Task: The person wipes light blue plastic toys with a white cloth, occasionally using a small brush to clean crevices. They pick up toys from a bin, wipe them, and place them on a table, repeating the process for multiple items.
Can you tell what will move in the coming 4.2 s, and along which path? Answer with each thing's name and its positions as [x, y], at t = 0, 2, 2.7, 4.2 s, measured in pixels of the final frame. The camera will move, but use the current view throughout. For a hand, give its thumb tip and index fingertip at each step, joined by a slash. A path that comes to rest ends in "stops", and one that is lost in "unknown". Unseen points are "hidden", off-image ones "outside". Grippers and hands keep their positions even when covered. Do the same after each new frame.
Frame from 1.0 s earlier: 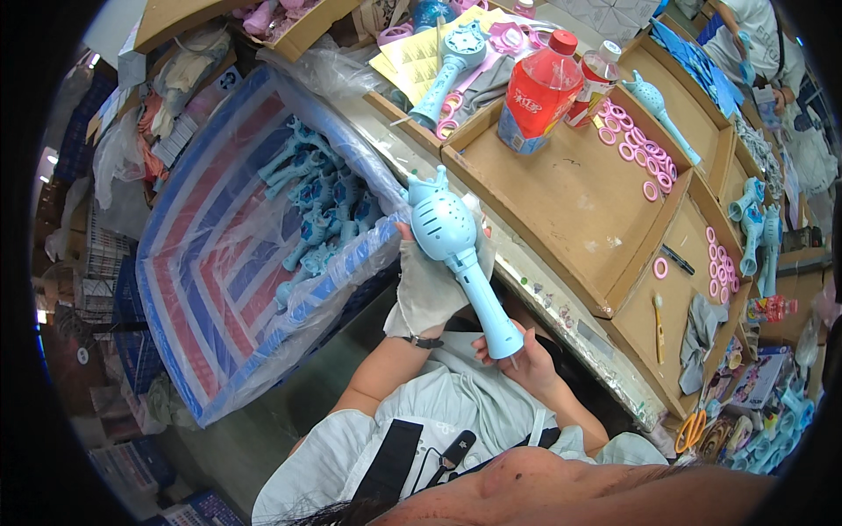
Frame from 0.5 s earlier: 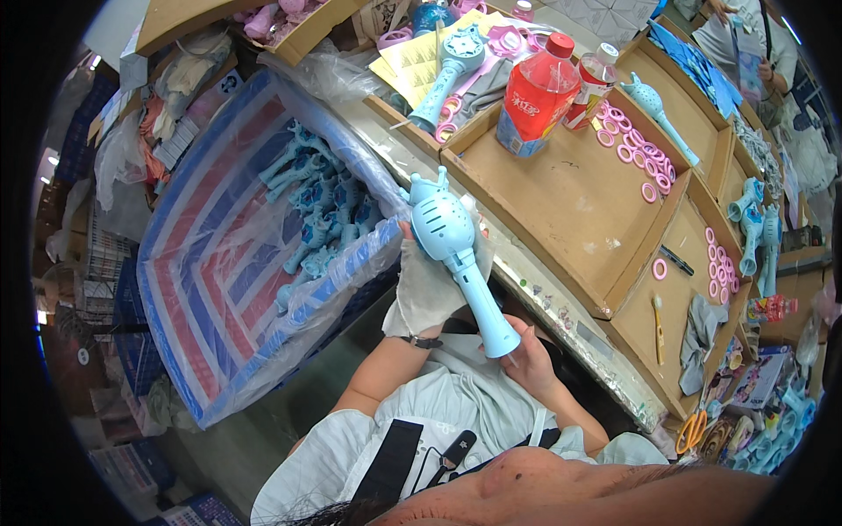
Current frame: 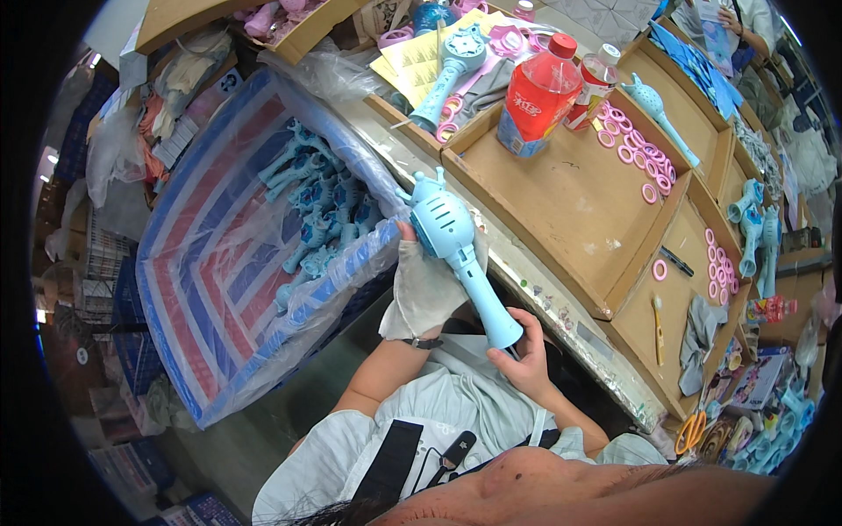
light blue toy wand: [462, 258] [458, 257] [442, 243] [482, 278]
white cloth: [422, 288] [422, 289] [409, 275] [432, 295]
small thin metal tool: [514, 352] hidden [513, 332] hidden
left hand: [393, 224]/[451, 204] [380, 228]/[448, 202] [377, 208]/[435, 188] [417, 221]/[487, 207]
right hand: [486, 355]/[507, 310] [507, 343]/[498, 312] [530, 319]/[471, 348] [503, 366]/[479, 334]

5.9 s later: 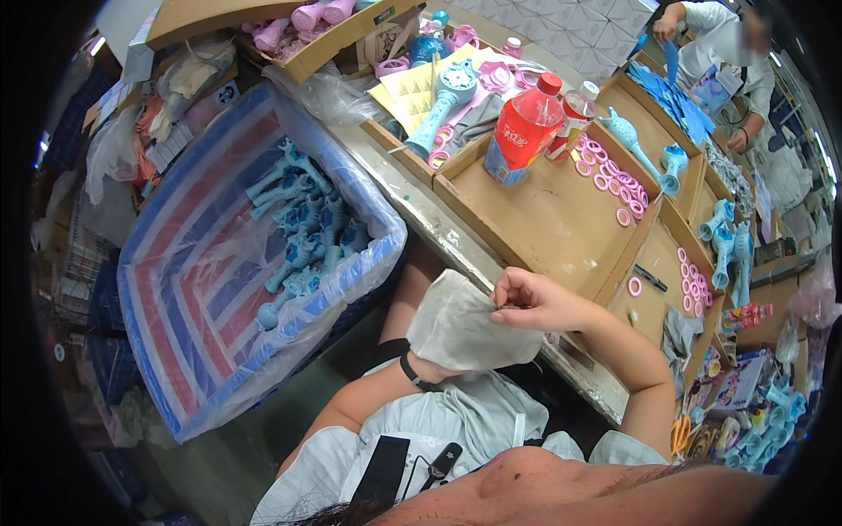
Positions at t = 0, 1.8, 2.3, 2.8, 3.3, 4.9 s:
light blue toy wand: hidden [332, 253] [332, 253] [307, 231] [266, 251] [440, 295]
white cloth: [467, 327] [231, 275] [240, 279] [239, 278] [240, 285] [377, 285]
left hand: [502, 350]/[507, 304] [214, 261]/[226, 247] [217, 276]/[231, 254] [217, 269]/[231, 250] [252, 245]/[267, 235] [438, 279]/[428, 251]

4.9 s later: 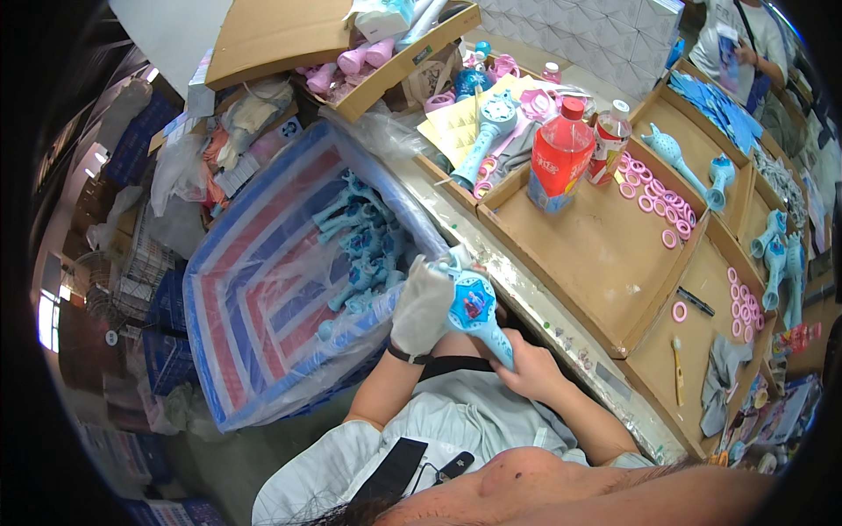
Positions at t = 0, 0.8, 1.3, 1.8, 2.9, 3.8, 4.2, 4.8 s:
light blue toy wand: [479, 317] [462, 310] [469, 313] [483, 336] [493, 347] [519, 355] [521, 355] [497, 319]
white cloth: [422, 305] [424, 300] [434, 320] [422, 297] [432, 310] [454, 341] [463, 347] [448, 315]
left hand: [479, 302]/[471, 276] [408, 261]/[464, 244] [435, 281]/[497, 293] [462, 280]/[466, 256] [453, 296]/[475, 302] [502, 339]/[513, 317] [500, 338]/[508, 332] [451, 280]/[493, 278]
right hand: [494, 367]/[501, 336] [461, 373]/[472, 354] [466, 376]/[470, 358] [508, 395]/[526, 379] [523, 405]/[538, 393] [517, 381]/[528, 362] [516, 376]/[526, 356] [493, 387]/[513, 374]

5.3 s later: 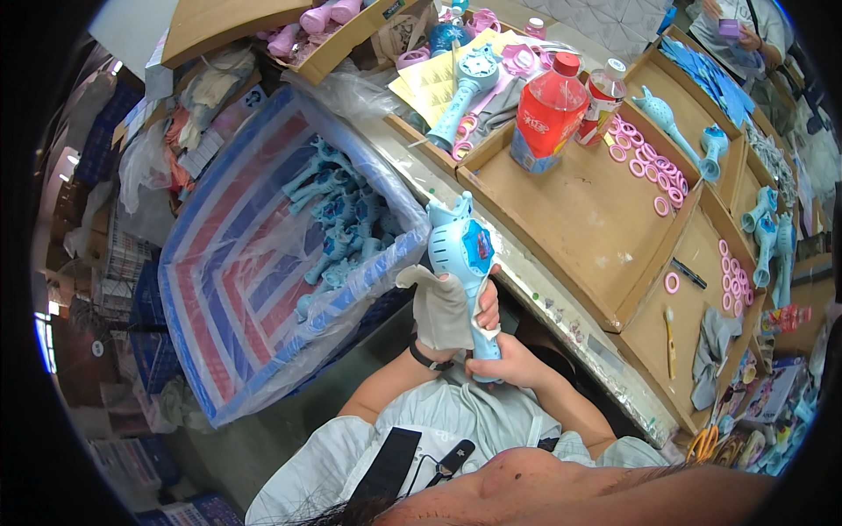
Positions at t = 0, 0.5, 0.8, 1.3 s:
light blue toy wand: [470, 279] [482, 282] [523, 295] [527, 295]
white cloth: [439, 306] [455, 307] [490, 329] [479, 312]
left hand: [440, 273]/[493, 275] [498, 303]/[500, 306] [534, 336]/[530, 336] [526, 319]/[527, 322]
right hand: [471, 363]/[467, 347] [531, 323]/[520, 285] [557, 257]/[538, 244] [554, 265]/[539, 253]

